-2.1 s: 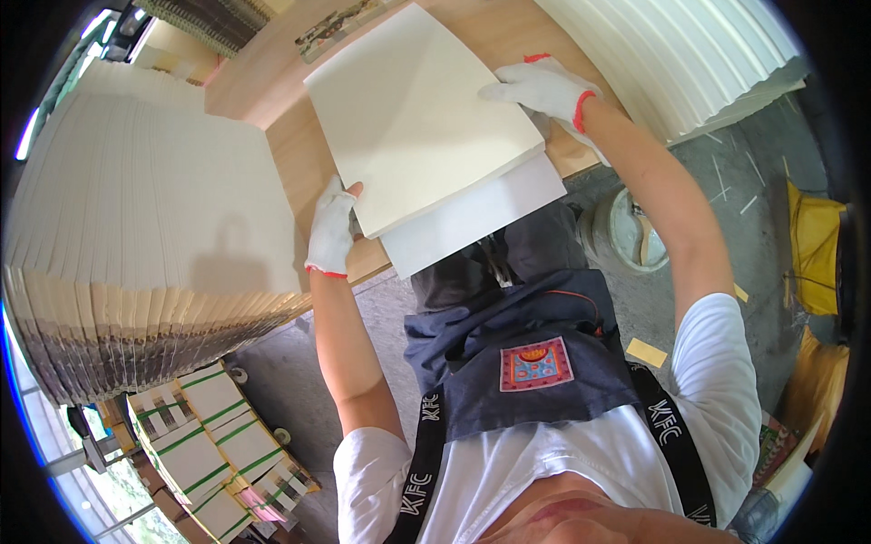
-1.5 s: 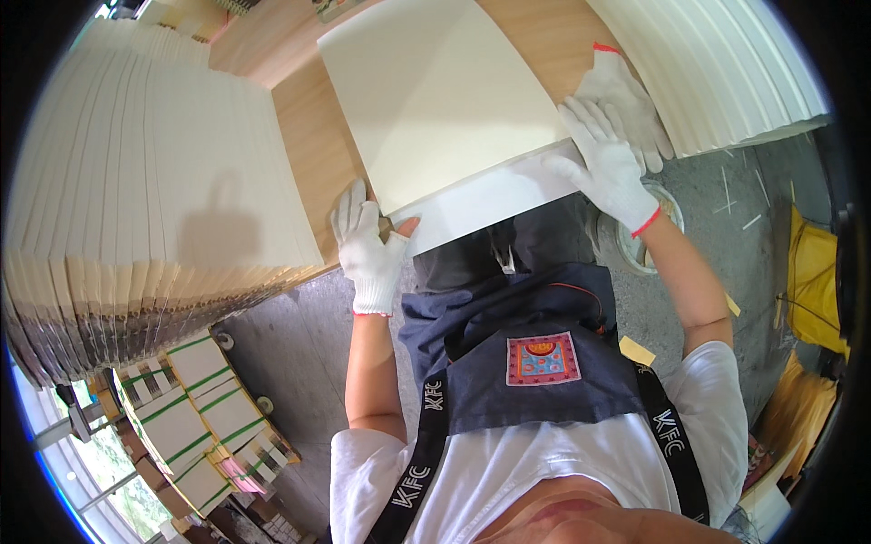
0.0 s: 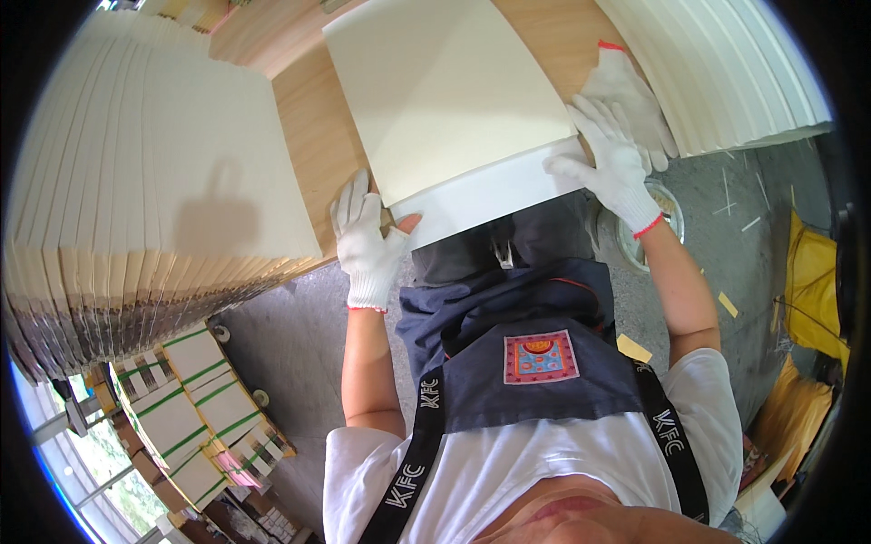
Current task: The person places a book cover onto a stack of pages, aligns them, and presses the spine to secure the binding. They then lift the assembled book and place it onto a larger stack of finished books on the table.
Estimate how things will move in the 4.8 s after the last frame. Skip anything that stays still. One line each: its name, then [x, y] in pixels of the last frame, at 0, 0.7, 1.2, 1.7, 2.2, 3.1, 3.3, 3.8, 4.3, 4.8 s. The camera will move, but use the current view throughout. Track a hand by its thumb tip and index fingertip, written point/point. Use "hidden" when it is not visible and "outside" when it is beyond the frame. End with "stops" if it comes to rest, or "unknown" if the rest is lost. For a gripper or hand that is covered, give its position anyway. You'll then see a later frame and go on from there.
block of cream pages: [442, 90] [442, 84] [441, 80] [441, 80] [439, 69] [446, 74] [449, 74] [437, 70] stops
printed spine cover strip: [490, 193] [489, 192] [492, 187] [502, 184] [480, 148] [464, 153] [468, 150] [451, 159] [475, 156] [476, 158]
loose white glove with red cuff: [630, 101] [630, 101] [630, 101] [630, 101] [630, 101] [630, 101] [619, 98] [509, 163] [432, 198] [424, 202]
left hand: [417, 218]/[378, 187] [418, 215]/[378, 185] [437, 223]/[411, 174] [437, 221]/[438, 184] [419, 167]/[409, 159] [417, 150]/[504, 138] [424, 156]/[502, 132] [432, 151]/[491, 122] [475, 133]/[493, 103] [459, 141]/[498, 111]
right hand: [552, 163]/[573, 104] [553, 160]/[571, 102] [553, 159]/[572, 102] [545, 152]/[546, 112] [523, 134]/[549, 124] [529, 108]/[534, 97] [604, 90]/[607, 76] [530, 163]/[507, 153] [452, 196]/[421, 185] [451, 202]/[415, 189]

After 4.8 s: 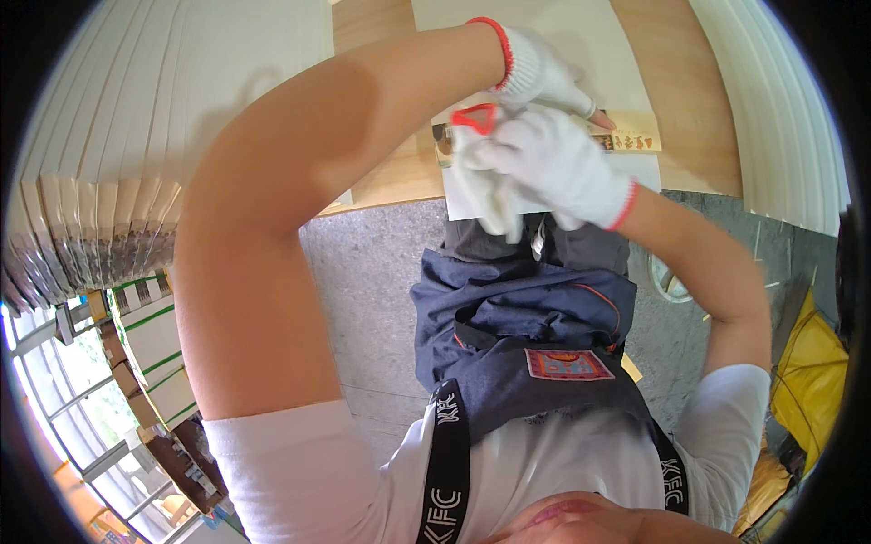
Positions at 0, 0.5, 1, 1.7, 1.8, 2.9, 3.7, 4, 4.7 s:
printed spine cover strip: [544, 139] [529, 135] [540, 128] [548, 124] [548, 118] hidden hidden hidden hidden
loose white glove with red cuff: [485, 171] [619, 158] [696, 102] stops
left hand: [534, 116]/[580, 98] [528, 134]/[575, 104] [494, 107]/[574, 117] [453, 145]/[461, 138] [459, 132]/[463, 126] unknown
right hand: [509, 177]/[476, 154] [630, 157]/[613, 140] [622, 143]/[610, 111] [666, 135]/[635, 121] [662, 128]/[636, 117] unknown

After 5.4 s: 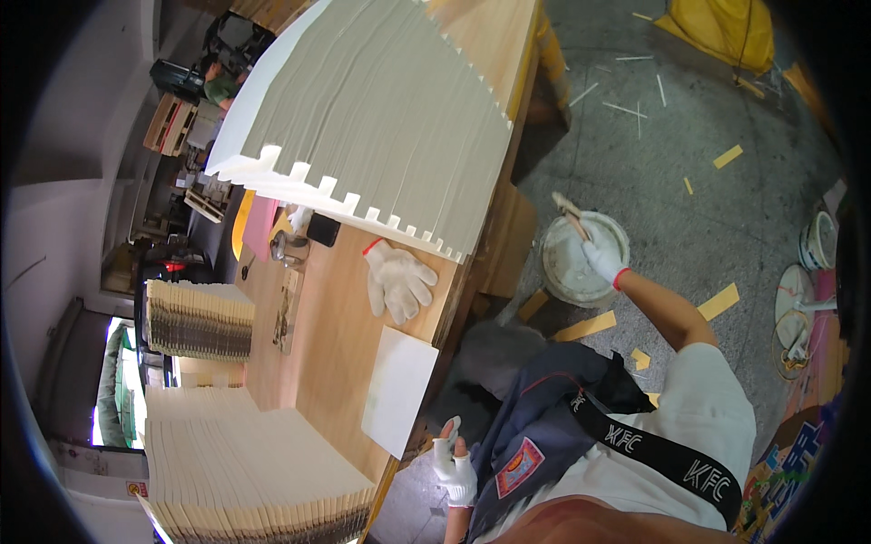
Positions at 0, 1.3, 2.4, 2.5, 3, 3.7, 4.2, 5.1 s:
block of cream pages: [265, 88] [265, 88] [265, 88] [265, 88] [265, 88] [292, 74] [301, 50] [256, 120]
wooden-handled glue brush: [572, 218] [401, 94] [361, 98] [312, 325] [346, 119] [589, 254] [590, 264] [590, 264]
left hand: [459, 440]/[450, 426] [477, 424]/[467, 406] [486, 421]/[480, 407] [487, 419]/[482, 404] [418, 393]/[409, 371] [217, 170]/[256, 156] [199, 126]/[239, 120] [198, 229]/[209, 211]
right hand: [582, 242]/[578, 219] [434, 143]/[426, 97] [394, 169]/[394, 114] [402, 357]/[361, 308] [392, 182]/[381, 125] [589, 269]/[585, 242] [551, 346]/[541, 339] [458, 351]/[445, 343]

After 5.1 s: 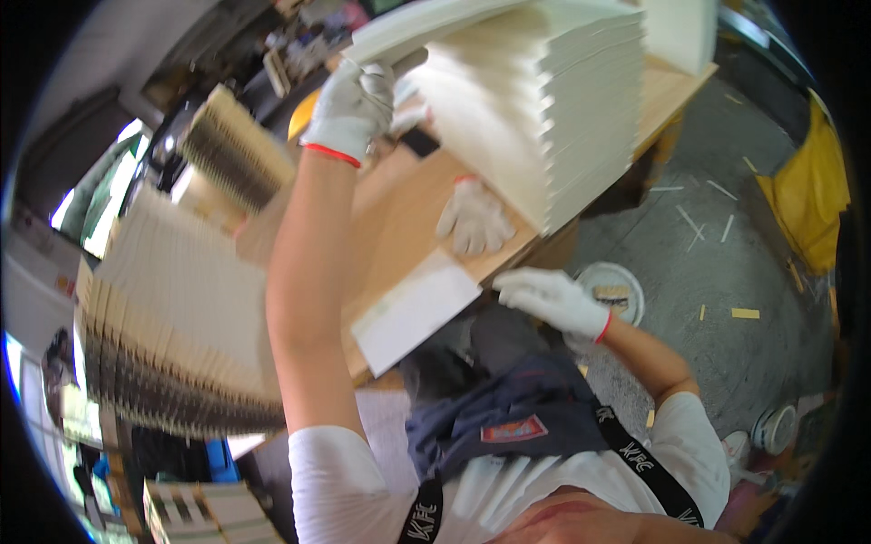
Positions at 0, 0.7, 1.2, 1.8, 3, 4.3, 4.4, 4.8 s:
block of cream pages: [435, 19] [372, 271] [370, 275] [370, 272] [368, 275] [367, 272] stops
printed spine cover strip: [415, 310] [415, 310] [415, 310] [411, 328] [409, 328] [410, 330] [410, 330] [413, 323]
left hand: [365, 52]/[389, 47] [341, 323]/[342, 311] [346, 330]/[325, 323] [385, 366]/[359, 362] [384, 366]/[358, 357] [384, 365]/[361, 352] [383, 366]/[359, 351] [406, 367]/[384, 328]
right hand: [514, 299]/[501, 289] [418, 242]/[435, 246] [428, 248]/[441, 234] [456, 296]/[459, 250] stops

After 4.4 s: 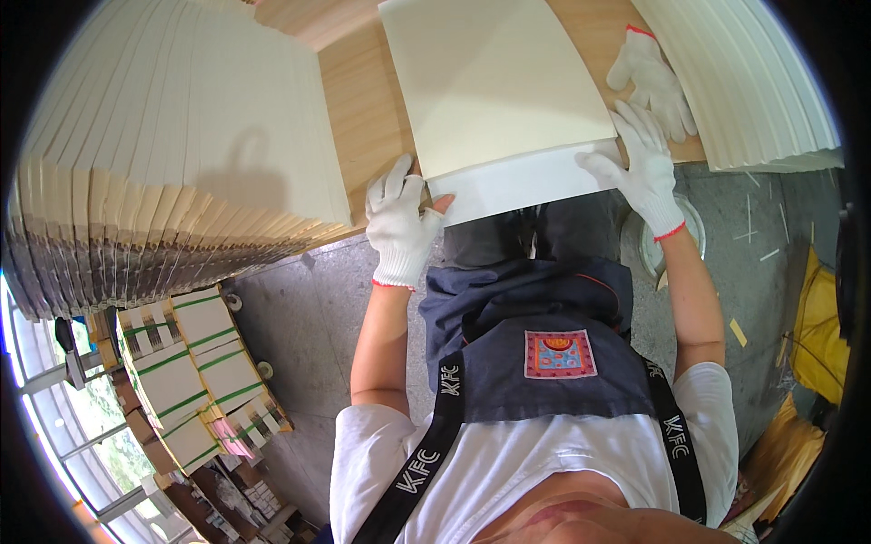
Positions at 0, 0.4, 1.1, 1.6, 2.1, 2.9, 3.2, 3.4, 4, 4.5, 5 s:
block of cream pages: [493, 75] [498, 69] [498, 69] [494, 55] [488, 58] [500, 53] [490, 51] stops
printed spine cover strip: [524, 182] [534, 177] [544, 164] [516, 137] [512, 141] [514, 141] [513, 143] [501, 144] [512, 143] [496, 147] [535, 135]
loose white glove with red cuff: [653, 82] [653, 82] [653, 82] [653, 82] [653, 82] [642, 72] [649, 71] [584, 139] [462, 170] [529, 154] [675, 100]
left hand: [445, 202]/[418, 173] [483, 219]/[477, 159] [465, 183]/[464, 173] [461, 156]/[434, 154] [457, 153]/[431, 151] [454, 145]/[548, 138] [503, 136]/[539, 112] [544, 134]/[530, 101] [562, 140]/[522, 99] [531, 147]/[515, 115] [496, 130]/[539, 118]
right hand: [589, 156]/[614, 108] [586, 157]/[613, 110] [591, 119]/[585, 105] [564, 121]/[569, 117] [560, 121]/[584, 116] [624, 80]/[622, 67] [638, 100]/[628, 66] [604, 148]/[588, 133] [483, 173]/[473, 163] [544, 161]/[527, 149] [579, 140]/[571, 110]

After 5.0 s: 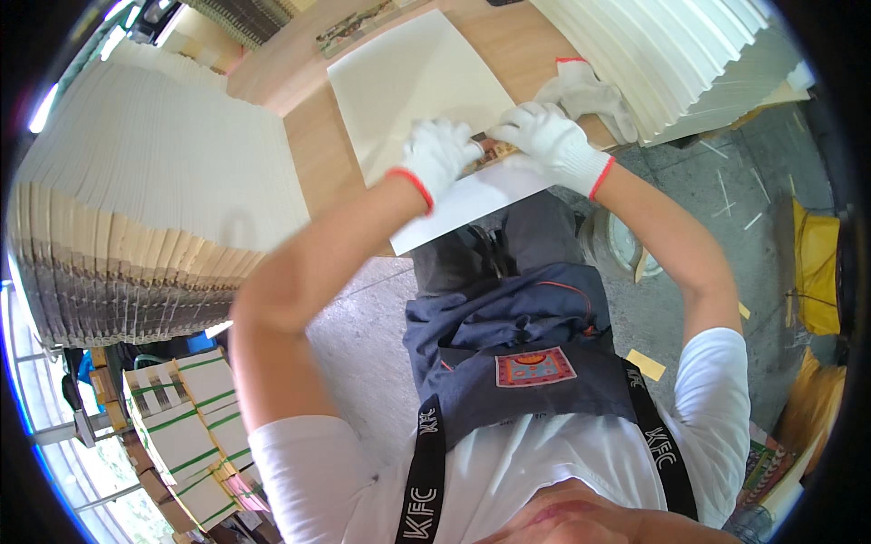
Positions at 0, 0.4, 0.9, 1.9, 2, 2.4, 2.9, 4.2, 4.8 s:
printed spine cover strip: [470, 160] [452, 164] [438, 140] hidden hidden [32, 192] hidden hidden hidden
left hand: [437, 164]/[474, 146] [375, 215]/[390, 205] [368, 172]/[372, 168] unknown
right hand: [511, 156]/[498, 131] [551, 135]/[509, 137] [483, 56]/[497, 71] unknown

